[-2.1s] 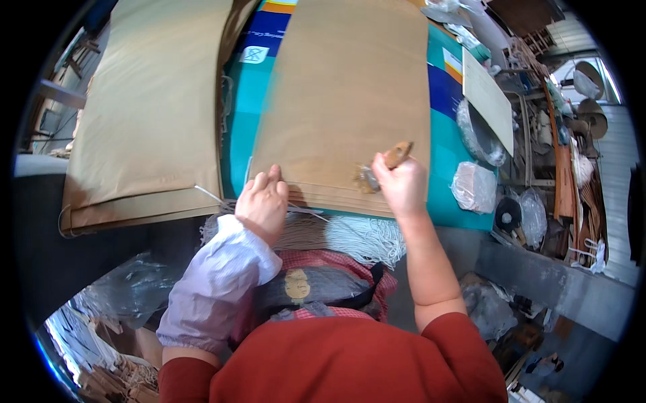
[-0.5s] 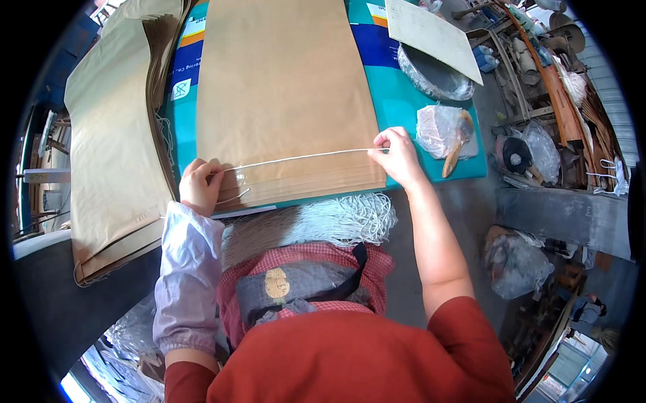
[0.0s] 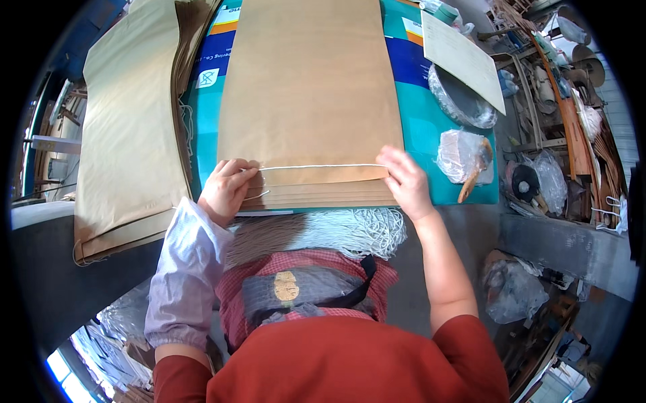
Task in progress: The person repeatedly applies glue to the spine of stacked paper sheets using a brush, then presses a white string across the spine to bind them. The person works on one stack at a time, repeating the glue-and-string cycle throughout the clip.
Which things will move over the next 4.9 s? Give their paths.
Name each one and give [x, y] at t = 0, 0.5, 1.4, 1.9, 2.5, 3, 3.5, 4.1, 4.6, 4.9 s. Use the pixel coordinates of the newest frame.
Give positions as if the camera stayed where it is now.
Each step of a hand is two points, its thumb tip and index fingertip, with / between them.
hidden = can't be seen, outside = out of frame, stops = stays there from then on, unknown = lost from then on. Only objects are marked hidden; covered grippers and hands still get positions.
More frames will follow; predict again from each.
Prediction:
wooden-handled glue brush: [474, 169] [474, 169] [474, 169] [474, 169] [474, 169] [474, 169] [478, 172] [485, 103] [506, 98] [384, 169]
brown paper bag: [309, 86] [308, 84] [310, 71] [313, 69] [279, 72] [118, 130] [130, 124] stops
white string: [315, 166] [260, 197] hidden hidden hidden [198, 207] [179, 216] stops
white string: hidden hidden hidden hidden hidden hidden hidden hidden [281, 240] [221, 197]
left hand: [243, 186]/[254, 170] [244, 166]/[239, 147] unknown
right hand: [385, 170]/[388, 156] [380, 149]/[382, 135] [390, 158]/[399, 147] [393, 154]/[399, 143] [396, 172]/[394, 164] [189, 178]/[189, 169] [482, 185]/[477, 167] [482, 97]/[483, 104] [503, 92]/[506, 99] [382, 178]/[383, 157]

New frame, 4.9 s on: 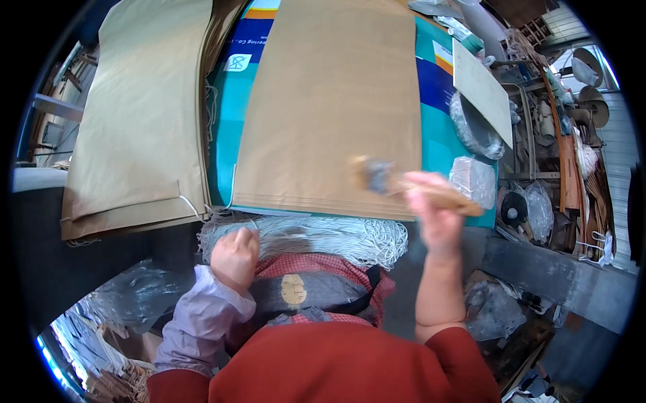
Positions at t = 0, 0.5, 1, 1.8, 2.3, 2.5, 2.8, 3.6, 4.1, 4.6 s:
wooden-handled glue brush: [414, 186] [312, 178] [407, 184] [478, 198] stops
brown paper bag: [335, 101] [335, 101] [335, 101] [335, 101] [335, 101] [335, 101] [335, 101] [335, 97] [337, 96] [338, 86]
white string: [233, 191] [240, 184] [232, 183] [291, 272] [283, 258] [333, 202] [333, 175] [331, 180] [411, 198] [360, 197]
left hand: [253, 247]/[254, 241] [258, 220]/[259, 207] [250, 221]/[253, 207] [266, 276]/[264, 275] [233, 255]/[233, 248] [220, 193]/[222, 188] [253, 174]/[251, 169] [258, 190]/[269, 177] [290, 181]/[295, 160] [278, 186]/[243, 150]
right hand: [410, 194]/[413, 174] [306, 183]/[306, 177] [406, 180]/[409, 183] [335, 278]/[328, 275] [347, 277]/[338, 275] [422, 220]/[419, 211] [403, 189]/[407, 186] [392, 191]/[392, 187] [363, 177]/[368, 157] [398, 182]/[420, 168]

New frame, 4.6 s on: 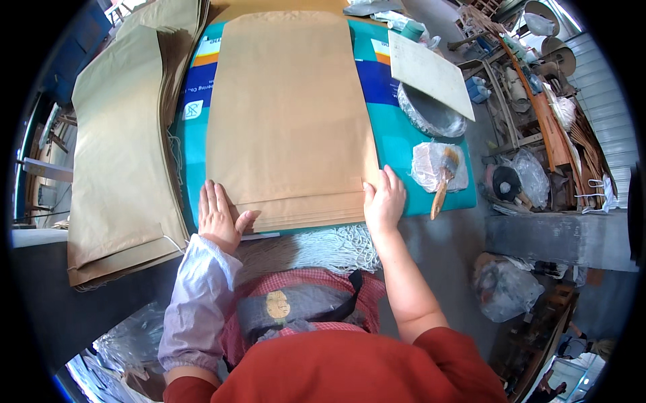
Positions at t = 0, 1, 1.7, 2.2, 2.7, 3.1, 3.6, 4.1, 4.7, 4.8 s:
wooden-handled glue brush: [444, 183] [444, 183] [441, 174] [420, 203] [268, 203] [355, 192] [459, 170] [452, 180] stops
brown paper bag: [289, 109] [113, 155] [123, 162] stops
white string: [323, 209] [214, 230] [176, 235] stops
white string: hidden hidden [237, 231] [238, 231] [223, 247] [254, 239] [251, 238] [280, 275] [307, 199] [303, 200]
left hand: [250, 212]/[215, 185] [89, 272]/[94, 277] [181, 271]/[179, 271] [248, 269]/[247, 269] [242, 276]/[239, 269] [245, 254]/[242, 240] [240, 256]/[241, 251] [214, 277]/[214, 272] [225, 211]/[225, 207] [224, 211]/[224, 206]
right hand: [364, 187]/[383, 168] [202, 202]/[204, 195] [417, 192]/[411, 179] [408, 193]/[411, 199] [259, 198]/[263, 203] [345, 183]/[354, 191] [458, 175]/[455, 165] [349, 270]/[341, 265] [381, 197]/[385, 196] [379, 195]/[386, 194]

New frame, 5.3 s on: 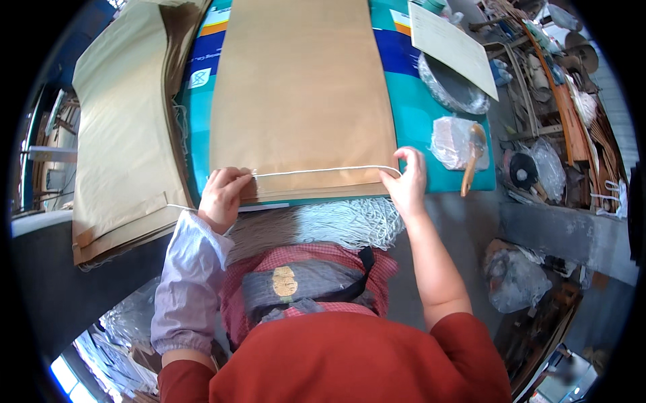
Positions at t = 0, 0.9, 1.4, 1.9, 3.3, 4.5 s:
wooden-handled glue brush: [472, 158] [472, 158] [472, 158] [472, 158] [472, 158] [488, 98]
brown paper bag: [301, 89] [302, 88] [302, 80] [301, 76] [131, 135] [131, 135]
white string: [318, 169] [394, 183] [386, 174] [379, 166] [184, 218] [184, 218]
left hand: [235, 190]/[246, 174] [278, 199]/[243, 159] [263, 190]/[221, 158] [264, 189]/[226, 157] [127, 232]/[125, 232] [261, 251]/[262, 250]
right hand: [383, 169]/[394, 160] [332, 181]/[360, 147] [382, 158]/[394, 147] [385, 156]/[395, 143] [368, 185]/[359, 179] [483, 88]/[486, 95]

